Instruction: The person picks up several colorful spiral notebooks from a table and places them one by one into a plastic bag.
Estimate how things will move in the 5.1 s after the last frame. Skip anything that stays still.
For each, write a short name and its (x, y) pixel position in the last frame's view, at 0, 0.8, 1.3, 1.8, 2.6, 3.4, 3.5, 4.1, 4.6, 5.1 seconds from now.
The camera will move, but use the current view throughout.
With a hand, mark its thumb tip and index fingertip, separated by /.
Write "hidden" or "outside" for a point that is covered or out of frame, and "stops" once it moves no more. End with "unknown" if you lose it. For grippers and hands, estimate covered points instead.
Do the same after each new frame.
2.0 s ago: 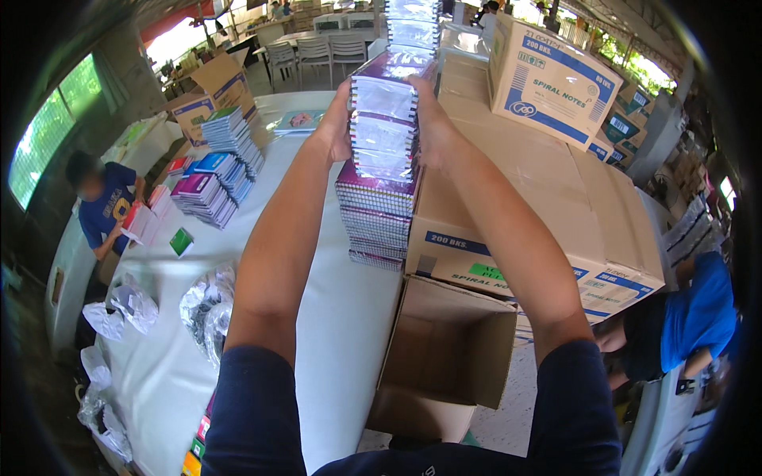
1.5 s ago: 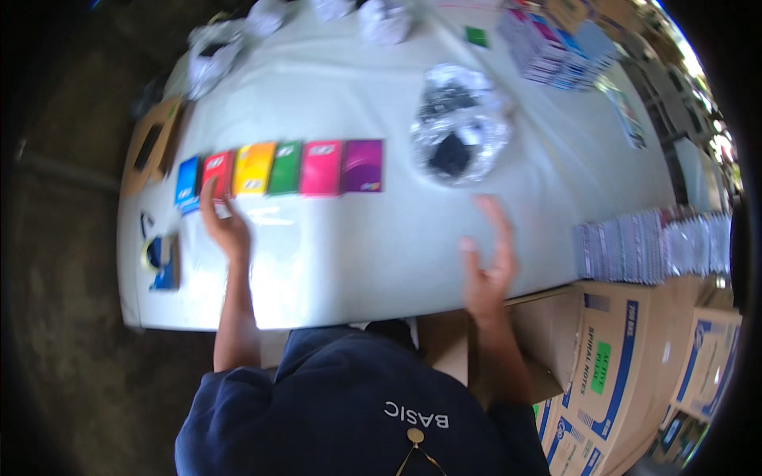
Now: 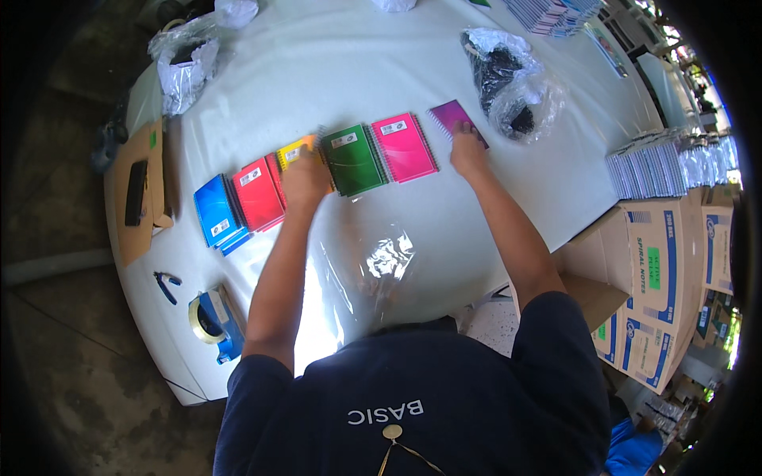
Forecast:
purple spiral notebook: (457, 124) (480, 176) hidden hidden hidden hidden hidden hidden hidden hidden
yellow spiral notebook: (299, 156) (449, 197) (424, 186) (430, 160) (396, 181) hidden hidden hidden hidden hidden
yellow spiral notebook: hidden (302, 167) (302, 167) (302, 167) (315, 138) (353, 204) (353, 204) (389, 218) hidden hidden
red spiral notebook: (258, 193) (258, 193) (258, 193) (258, 193) (258, 193) (258, 187) (255, 189) (360, 212) (346, 238) hidden
red spiral notebook: hidden hidden hidden hidden hidden hidden hidden (258, 189) (348, 247) (353, 221)
green spiral notebook: (352, 159) (352, 152) (357, 165) (372, 173) (366, 185) stops
left hand: (317, 165)/(307, 155) (377, 169)/(340, 140) (370, 190)/(324, 157) (365, 183)/(330, 145) (305, 153)/(301, 141) (277, 200)/(267, 187) (272, 202)/(267, 190) (279, 214)/(275, 193) (344, 256)/(329, 219) (219, 213)/(189, 218)
right hand: (456, 147)/(464, 124) (472, 189)/(456, 176) (436, 183)/(425, 171) (434, 160)/(432, 150) (406, 174)/(394, 166) (363, 202)/(352, 188) (361, 201)/(351, 185) (372, 209)/(364, 193) (356, 251)/(360, 215) (356, 222)/(354, 207)

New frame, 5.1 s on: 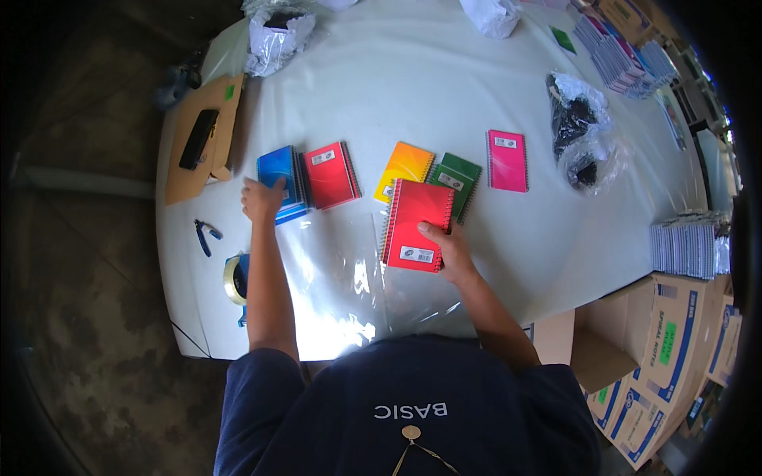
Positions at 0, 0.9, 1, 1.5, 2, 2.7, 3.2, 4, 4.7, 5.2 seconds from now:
red spiral notebook: (418, 225) (404, 246) (410, 256) hidden hidden hidden hidden hidden hidden hidden
blue spiral notebook: (279, 176) (398, 295) (400, 305) (399, 271) (401, 275) (399, 270) (405, 279) (398, 262) (410, 248) (415, 237)
blue spiral notebook: hidden (279, 182) (279, 182) (279, 182) (279, 182) (279, 182) (279, 182) (279, 182) (279, 182) (318, 165)
left hand: (283, 180)/(251, 176) (379, 289)/(402, 269) (390, 280)/(412, 263) (382, 275)/(376, 227) (397, 272)/(396, 238) (392, 267)/(378, 240) (394, 296)/(403, 282) (396, 275)/(373, 226) (364, 233)/(354, 208) (312, 205)/(314, 183)
right hand: (421, 227)/(421, 212) (430, 224)/(394, 230) (420, 236)/(389, 239) (395, 293)/(419, 232) (397, 276)/(412, 244) (406, 274)/(414, 238) (441, 246)/(420, 228) (400, 278)/(415, 239) (415, 258)/(417, 230) (421, 239)/(421, 223)

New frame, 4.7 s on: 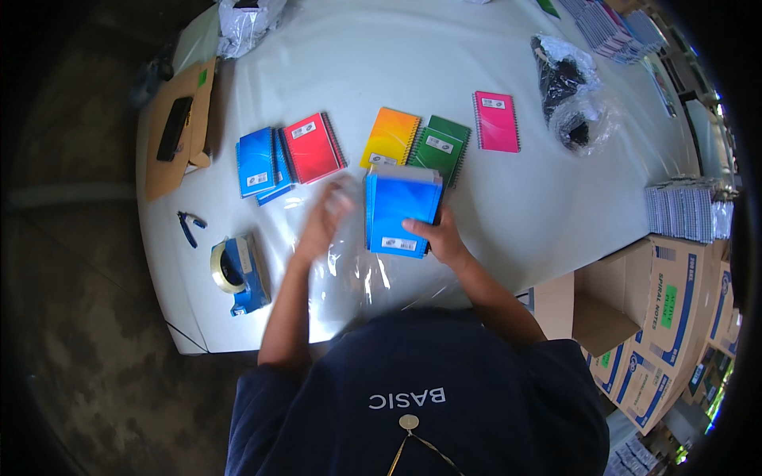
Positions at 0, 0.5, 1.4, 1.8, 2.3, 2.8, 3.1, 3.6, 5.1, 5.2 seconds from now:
purple spiral notebook: hidden hidden hidden (395, 252) (401, 253) (390, 288) (397, 313) (406, 303) hidden hidden
blue spiral notebook: (256, 162) (296, 137) (383, 273) (387, 299) (394, 301) (395, 345) (402, 363) (408, 347) (412, 260) (417, 259)
pink spiral notebook: (497, 121) (497, 121) (497, 121) (497, 121) (495, 119) (457, 136) (387, 291) (360, 315) hidden hidden
green spiral notebook: (437, 151) (437, 151) (430, 168) stops
left hand: (352, 204)/(339, 180) (294, 179)/(294, 156) (385, 272)/(378, 237) (382, 288)/(372, 252) (385, 290)/(377, 256) (379, 312)/(367, 290) (380, 320)/(373, 307) (373, 314)/(366, 292) (338, 266)/(341, 258) (323, 262)/(334, 261)
right hand: (407, 225)/(407, 196) (412, 205)/(410, 189) (442, 184)/(420, 154) (458, 153)/(460, 111) (481, 146)/(502, 109) (520, 142)/(521, 126) (438, 224)/(420, 223) (402, 245)/(393, 246) (425, 253)/(393, 232) (429, 254)/(398, 230)

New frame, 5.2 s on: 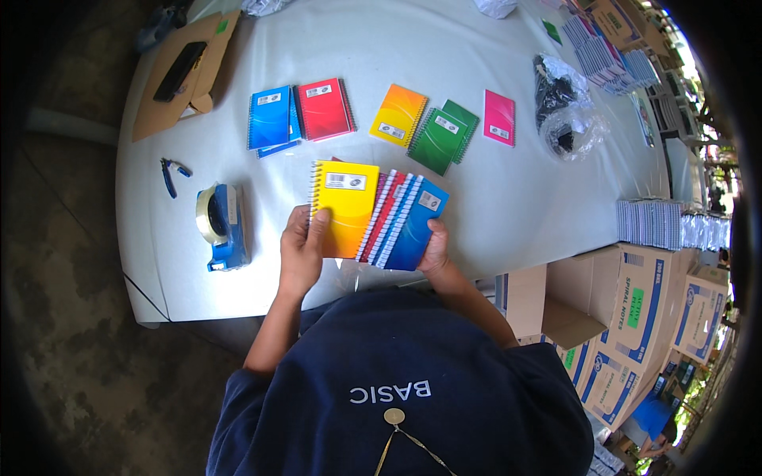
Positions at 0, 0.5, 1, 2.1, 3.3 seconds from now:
purple spiral notebook: hidden (323, 216) (330, 212) (330, 212) (371, 265)
yellow spiral notebook: (344, 209) (302, 188) (312, 157) (320, 114) (320, 114)
blue spiral notebook: (416, 225) (449, 223) (449, 224) (475, 237) (445, 232)
pink spiral notebook: hidden (327, 178) hidden (317, 187) (413, 239)
left hand: (327, 212)/(334, 216) (286, 192)/(300, 199) (293, 169)/(296, 166) (326, 200)/(307, 181) (383, 243)/(376, 239)
right hand: (429, 220)/(397, 198) (464, 219)/(423, 177) (465, 219)/(423, 183) (472, 226)/(450, 223) (451, 228)/(429, 208)

